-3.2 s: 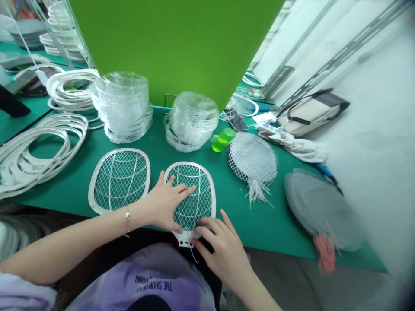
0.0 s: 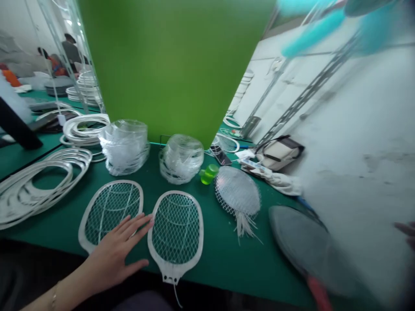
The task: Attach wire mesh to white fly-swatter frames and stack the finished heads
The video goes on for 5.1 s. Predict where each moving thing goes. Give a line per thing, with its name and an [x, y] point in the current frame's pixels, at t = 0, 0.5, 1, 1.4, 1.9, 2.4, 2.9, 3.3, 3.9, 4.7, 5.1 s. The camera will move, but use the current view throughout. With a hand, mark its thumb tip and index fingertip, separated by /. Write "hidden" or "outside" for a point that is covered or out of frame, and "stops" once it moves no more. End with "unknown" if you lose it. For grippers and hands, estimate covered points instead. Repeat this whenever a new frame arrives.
fine gray mesh with red wire: hidden [178, 228] [178, 226] [177, 219] stops
left hand: [146, 254]/[156, 222] [153, 259]/[152, 210] [154, 258]/[167, 240] [158, 251]/[171, 233] [177, 257]/[183, 237] [174, 261]/[182, 237] [174, 258]/[182, 238] [177, 259]/[181, 238] [176, 259]/[183, 236] [176, 259]/[186, 233] [176, 257]/[186, 232]

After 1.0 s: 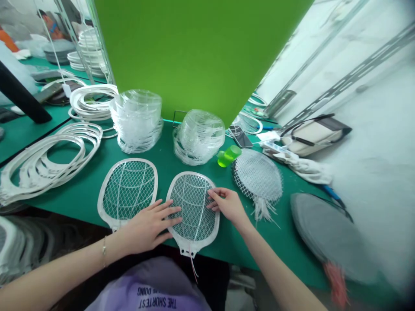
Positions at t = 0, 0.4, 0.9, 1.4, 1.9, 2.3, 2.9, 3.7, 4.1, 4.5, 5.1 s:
left hand: [172, 235]/[184, 220] [176, 229]/[188, 213] [195, 236]/[200, 218] [193, 240]/[199, 218] [192, 236]/[199, 219] [195, 237]/[199, 219] [194, 238]/[201, 217] [193, 238]/[204, 215] [194, 236]/[204, 214] [134, 231]/[159, 200] [138, 221]/[155, 204]
right hand: [206, 189]/[209, 192] [205, 216]/[203, 213] [199, 261]/[195, 249] [194, 260]/[187, 252] [195, 256]/[187, 258] [201, 275]/[199, 258] [199, 258]/[192, 256] [197, 257]/[191, 259] [194, 253]/[191, 260] [216, 285]/[208, 269] [154, 243]/[147, 234]

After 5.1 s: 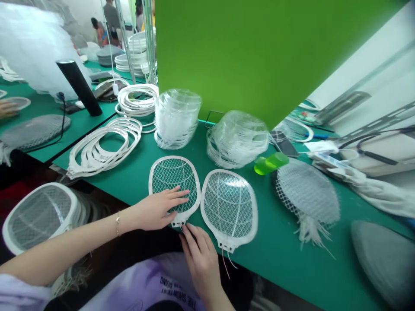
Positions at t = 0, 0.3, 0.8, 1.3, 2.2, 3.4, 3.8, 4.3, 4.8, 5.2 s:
white swatter frame with diamond mesh: [174, 187] [174, 187] [174, 187] [174, 187] [165, 201] [161, 203] [163, 203] [164, 206] [162, 201] [164, 201]
left hand: [174, 213]/[190, 200] [163, 226]/[191, 211] [174, 221]/[189, 211] [175, 218]/[193, 196] [147, 224]/[148, 223] [151, 229]/[144, 217] [153, 229]/[144, 216] [166, 179]/[169, 167] [138, 199]/[133, 188] [157, 232]/[154, 230]
right hand: [188, 238]/[182, 228] [184, 235]/[177, 233] [183, 241]/[174, 235] [182, 235]/[175, 235] [159, 236]/[155, 226] [171, 224]/[175, 209] [171, 181]/[169, 168] [171, 181]/[169, 171] [168, 210]/[165, 196] [169, 247]/[159, 238]

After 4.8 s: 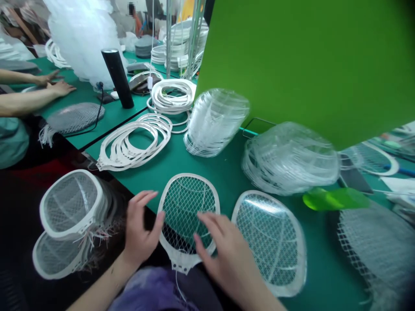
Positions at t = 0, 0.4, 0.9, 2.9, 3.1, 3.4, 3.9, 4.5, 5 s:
white swatter frame with diamond mesh: [189, 217] [188, 214] [189, 213] [204, 258] [202, 258] [201, 254] [200, 246] [196, 197] [196, 196]
left hand: [163, 209]/[159, 195] [180, 252]/[174, 245] [184, 251]/[174, 245] outside outside outside outside/[200, 310] [176, 233]/[180, 226] [179, 229]/[183, 232]
right hand: [195, 231]/[193, 212] [191, 274]/[180, 257] [191, 273]/[179, 257] unknown

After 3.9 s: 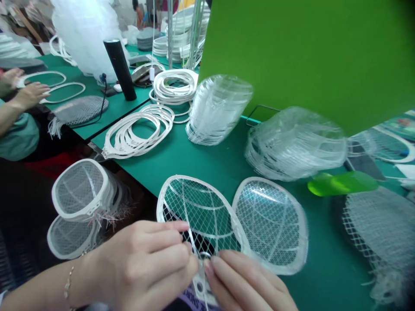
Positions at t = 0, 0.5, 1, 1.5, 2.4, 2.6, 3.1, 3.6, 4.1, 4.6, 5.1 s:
white swatter frame with diamond mesh: [270, 225] [270, 225] [270, 225] [270, 225] [270, 225] [270, 225] [270, 225] [270, 225] [270, 225] [261, 229] [255, 232]
white swatter frame with diamond mesh: [200, 220] [198, 182] [198, 182] [197, 180] [239, 219] [271, 252] [273, 226] [267, 223] [272, 224] [263, 227] [258, 230]
left hand: [186, 266]/[199, 269] [179, 215]/[182, 208] [181, 212]/[185, 215] [178, 216]/[184, 214] [210, 208]/[208, 200] [252, 221]/[240, 205] [253, 200]/[248, 192] [246, 200]/[248, 187] [277, 241]/[288, 217] [271, 248]/[285, 222] [283, 233]/[281, 191]
right hand: [212, 279]/[197, 269] [197, 225]/[189, 215] [193, 222]/[186, 219] [190, 221]/[186, 219] [299, 284]/[261, 250] [346, 271]/[316, 248] [328, 235]/[314, 222] [310, 234]/[307, 224] [287, 233]/[320, 216] [288, 212]/[303, 199] [276, 214]/[291, 199]

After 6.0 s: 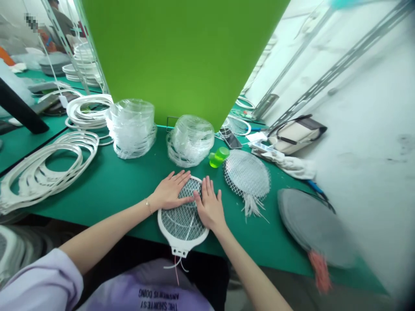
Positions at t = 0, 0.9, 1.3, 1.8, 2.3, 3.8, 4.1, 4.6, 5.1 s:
white swatter frame with diamond mesh: [184, 214] [177, 201] [176, 200] [176, 199] [172, 208] [176, 206] stops
white swatter frame with diamond mesh: [184, 212] [176, 200] [174, 197] [173, 197] [170, 206] [176, 204] stops
green plastic bottle: [219, 157] [219, 157] [219, 157] [219, 157] [219, 157] [219, 157] [219, 157] [197, 183] [215, 184]
left hand: [195, 197]/[193, 174] [176, 214]/[188, 195] [175, 201]/[184, 185] [175, 196]/[179, 179] [175, 199]/[178, 183] [191, 195]/[193, 174] [191, 203]/[199, 184] [184, 192]/[192, 179] [186, 194]/[196, 190]
right hand: [197, 190]/[205, 175] [170, 202]/[179, 183] [170, 201]/[182, 180] [147, 212]/[159, 185] [189, 190]/[202, 174] [188, 193]/[200, 176] [215, 149]/[229, 141] [197, 173]/[201, 171] [212, 175]/[221, 173]

